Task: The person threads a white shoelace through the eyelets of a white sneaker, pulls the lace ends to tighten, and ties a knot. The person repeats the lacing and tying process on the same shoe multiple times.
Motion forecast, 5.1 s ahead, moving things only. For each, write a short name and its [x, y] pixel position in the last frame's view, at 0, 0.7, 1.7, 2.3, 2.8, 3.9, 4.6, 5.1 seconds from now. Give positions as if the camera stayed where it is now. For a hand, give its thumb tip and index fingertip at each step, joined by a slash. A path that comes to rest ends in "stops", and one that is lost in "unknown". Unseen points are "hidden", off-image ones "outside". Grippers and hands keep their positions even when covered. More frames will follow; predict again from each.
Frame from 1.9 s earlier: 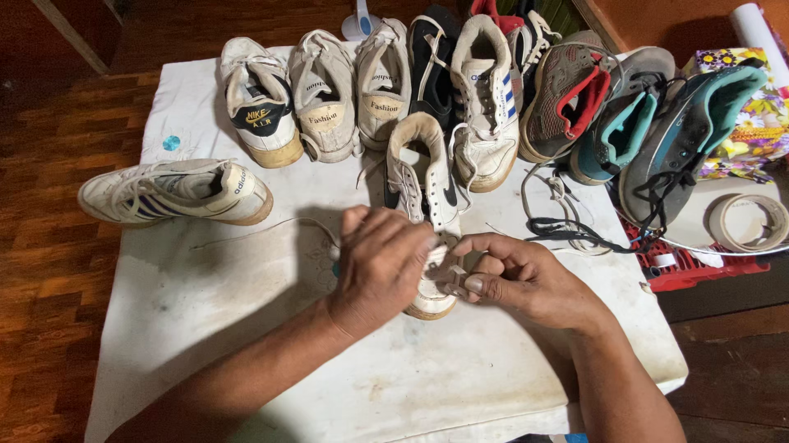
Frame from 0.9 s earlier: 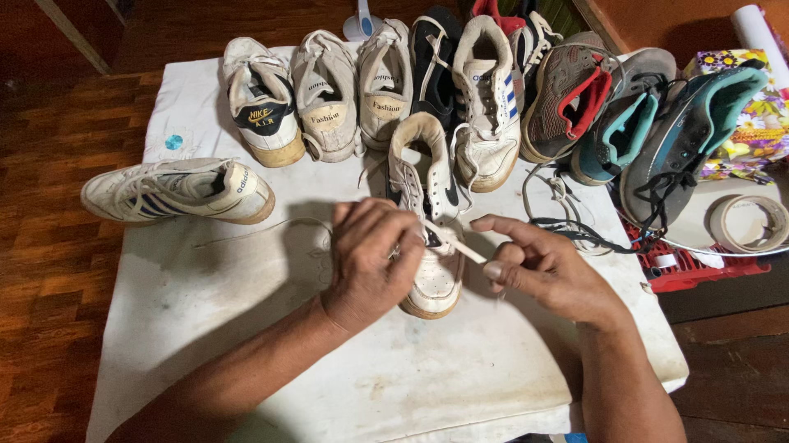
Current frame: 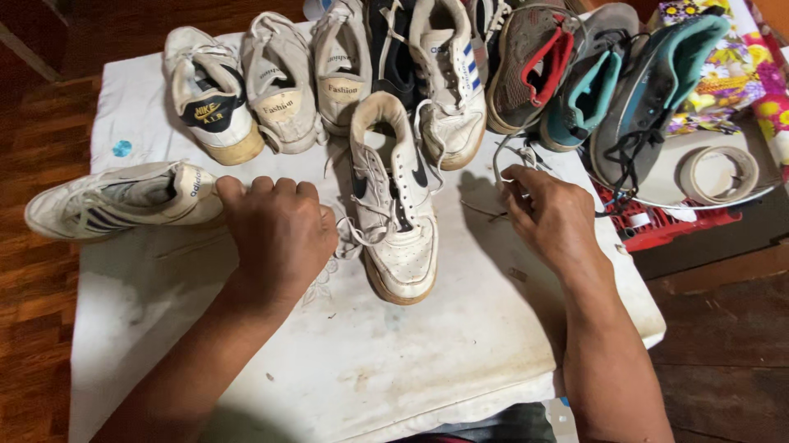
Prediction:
white shoelace: [357, 229] [372, 218] [366, 238] [343, 246] [375, 210] [461, 212] [412, 222] [383, 235]
left hand: [313, 208]/[306, 211] [371, 221]/[361, 207] [350, 210]/[343, 199] [347, 191]/[333, 180] [361, 217]/[372, 189] [370, 203]/[365, 196] [388, 221]/[380, 224] [359, 193]/[372, 183]
right hand: [506, 194]/[507, 172] [442, 221]/[433, 200] [380, 278]/[381, 258] [386, 223]/[387, 205] [395, 212]/[390, 200] [637, 89]/[636, 96] [381, 287]/[369, 264] [380, 304]/[352, 286]

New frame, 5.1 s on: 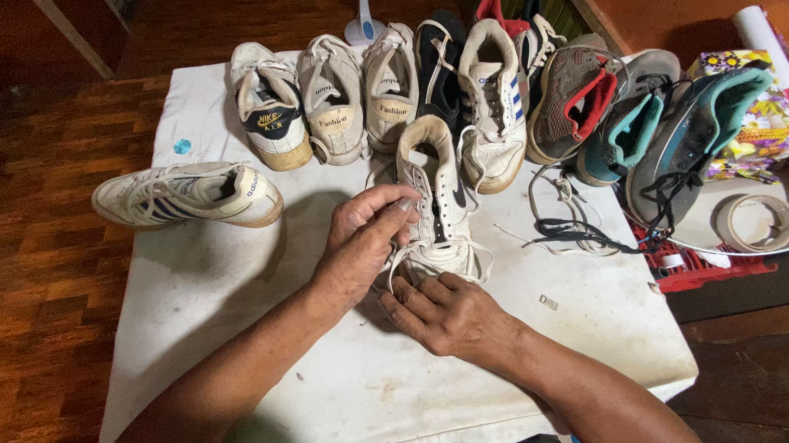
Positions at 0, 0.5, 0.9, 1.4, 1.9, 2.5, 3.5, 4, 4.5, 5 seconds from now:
white shoelace: [425, 249] [448, 253] [423, 247] [447, 242] [456, 210] [419, 182] [422, 214] [435, 210] [416, 215] [427, 223]
left hand: [407, 207]/[419, 199] [432, 257]/[420, 264] [414, 203]/[418, 222] [451, 237]/[451, 244] [428, 223]/[433, 235] [379, 171]/[380, 185] [370, 176]/[355, 156] [454, 267]/[449, 216] [440, 254]/[444, 237] [437, 249]/[439, 229]
right hand: [414, 315]/[391, 294] [412, 320]/[389, 302] [404, 314]/[392, 294] [454, 249]/[452, 228] [536, 188]/[523, 184] [558, 176]/[546, 179] [507, 201]/[499, 201] [455, 251]/[448, 237] [451, 250]/[450, 199] [456, 246]/[454, 233]

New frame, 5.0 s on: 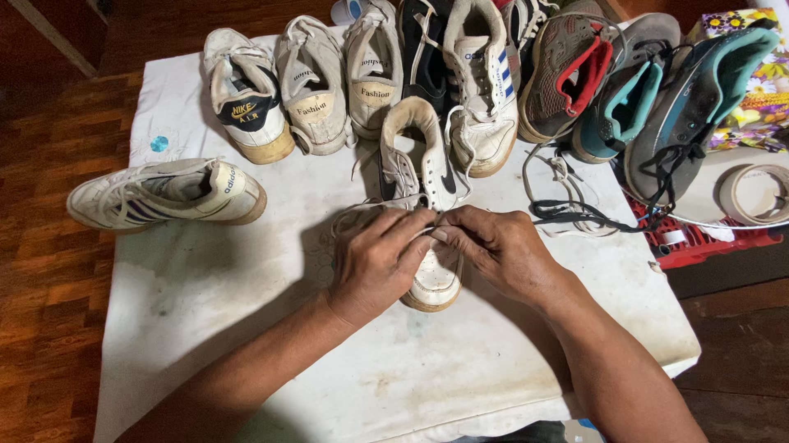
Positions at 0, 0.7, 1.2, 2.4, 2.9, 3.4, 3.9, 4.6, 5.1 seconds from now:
white sneaker with black swoosh: [422, 204] [424, 206] [422, 206] [431, 205] [431, 207] [439, 204] [437, 204] stops
white shoelace: [413, 212] [419, 214] [421, 222] [396, 210] [390, 210] [435, 222] [435, 225] [436, 225] [444, 228]
left hand: [425, 239]/[425, 218] [421, 231]/[419, 220] [423, 230]/[420, 212] [421, 233]/[422, 219] [422, 233]/[423, 223] [421, 227]/[427, 229] [421, 227]/[418, 233] [418, 228]/[420, 233] [432, 225]/[429, 228]
right hand: [445, 235]/[443, 221] [449, 228]/[441, 218] [447, 235]/[440, 217] [454, 232]/[432, 199] [451, 225]/[441, 191] [462, 214]/[453, 185] stops

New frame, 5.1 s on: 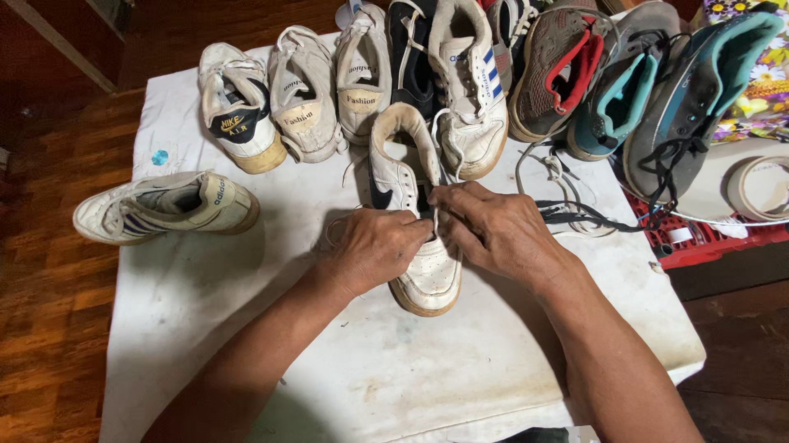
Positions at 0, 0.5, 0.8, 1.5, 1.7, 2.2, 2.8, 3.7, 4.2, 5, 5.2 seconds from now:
white sneaker with black swoosh: [414, 209] [427, 209] [430, 209] [432, 211] [432, 209] [429, 210] [430, 210] [441, 210] stops
white shoelace: [432, 234] [344, 230] [342, 229] [344, 230] [344, 229] [342, 231] [343, 231] [347, 230] stops
left hand: [420, 232]/[417, 235] [433, 232]/[433, 229] [434, 233]/[437, 226] [437, 233]/[438, 224] [436, 229]/[437, 222] [438, 235]/[439, 228] [436, 236]/[439, 237] [452, 234]/[454, 230] stops
right hand: [448, 224]/[440, 194] [451, 210]/[462, 203] [456, 206]/[458, 206] [457, 205]/[462, 211] [457, 205]/[460, 210] [457, 205]/[459, 208] [453, 207]/[457, 211] [464, 208]/[471, 216] [476, 240]/[482, 232] [483, 239]/[476, 224] [484, 239]/[480, 223]

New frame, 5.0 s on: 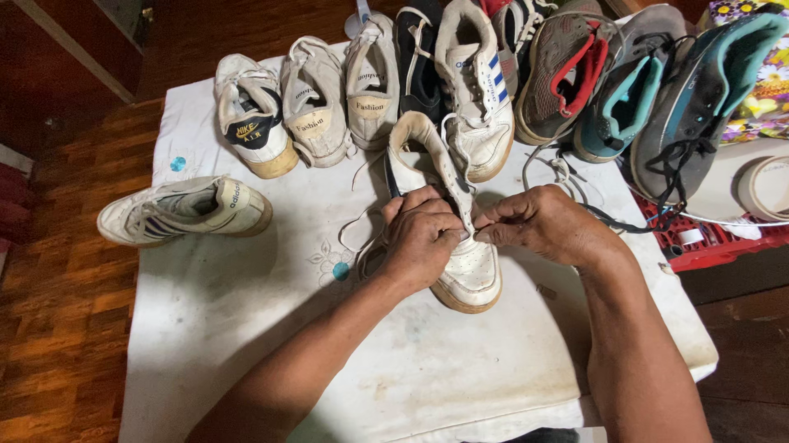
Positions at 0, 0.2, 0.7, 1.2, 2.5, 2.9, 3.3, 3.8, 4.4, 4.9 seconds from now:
white sneaker with black swoosh: [445, 212] [444, 214] [443, 211] [446, 213] [435, 211] [442, 214] [428, 216] [423, 216] [422, 230] [428, 222]
white shoelace: [355, 236] [354, 236] [486, 213] [522, 198] [497, 212] [507, 211] [480, 231] [378, 224] [394, 238] [410, 232]
left hand: [460, 235]/[461, 231] [461, 235]/[462, 232] [445, 231]/[451, 219] [461, 241]/[455, 221] [445, 258]/[434, 225] [427, 254]/[430, 231] [405, 227]/[408, 213] [357, 175]/[306, 151] [412, 207]/[418, 181] [424, 217]/[414, 181]
right hand: [487, 238]/[480, 223] [488, 238]/[483, 222] [518, 206]/[514, 200] [666, 130]/[641, 142] [555, 185]/[550, 190] [599, 159]/[592, 171] [575, 196]/[564, 202] [481, 224]/[470, 196] [411, 218]/[383, 179] [425, 145]/[424, 127]

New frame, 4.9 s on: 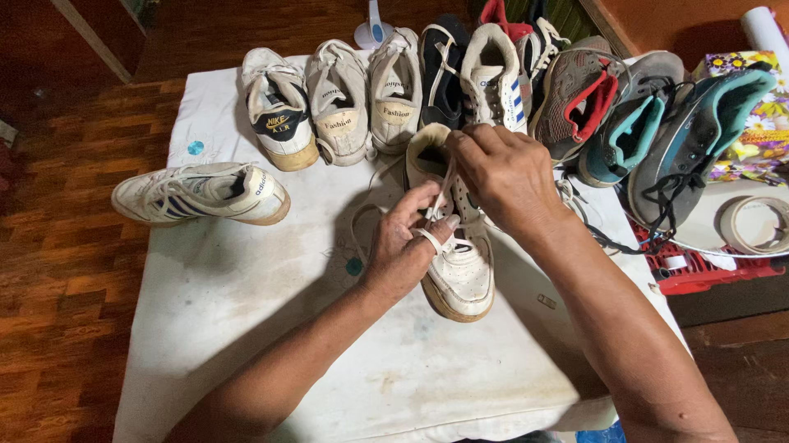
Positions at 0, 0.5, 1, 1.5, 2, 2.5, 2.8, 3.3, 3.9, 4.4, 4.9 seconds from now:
white shoelace: [434, 234] [415, 240] [403, 218] [431, 191] [436, 182] [449, 195] [456, 184] [451, 196] [423, 199] [429, 199] [448, 233]
left hand: [450, 221]/[440, 187] [416, 201]/[416, 201] [412, 194]/[409, 197] [407, 203]/[408, 197] [384, 199]/[383, 190] [374, 206]/[364, 184] [366, 200]/[354, 181] [344, 203]/[333, 176] [382, 206]/[361, 171] [394, 204]/[394, 192] [385, 212]/[358, 172]
right hand: [458, 154]/[459, 138] [467, 178]/[461, 124] [411, 238]/[418, 219] [469, 182]/[456, 195] [527, 160]/[523, 170] [550, 172]/[547, 161] [615, 132]/[612, 123] [665, 129]/[665, 131] [451, 212]/[457, 185] [477, 209]/[478, 179] [500, 200]/[511, 192]

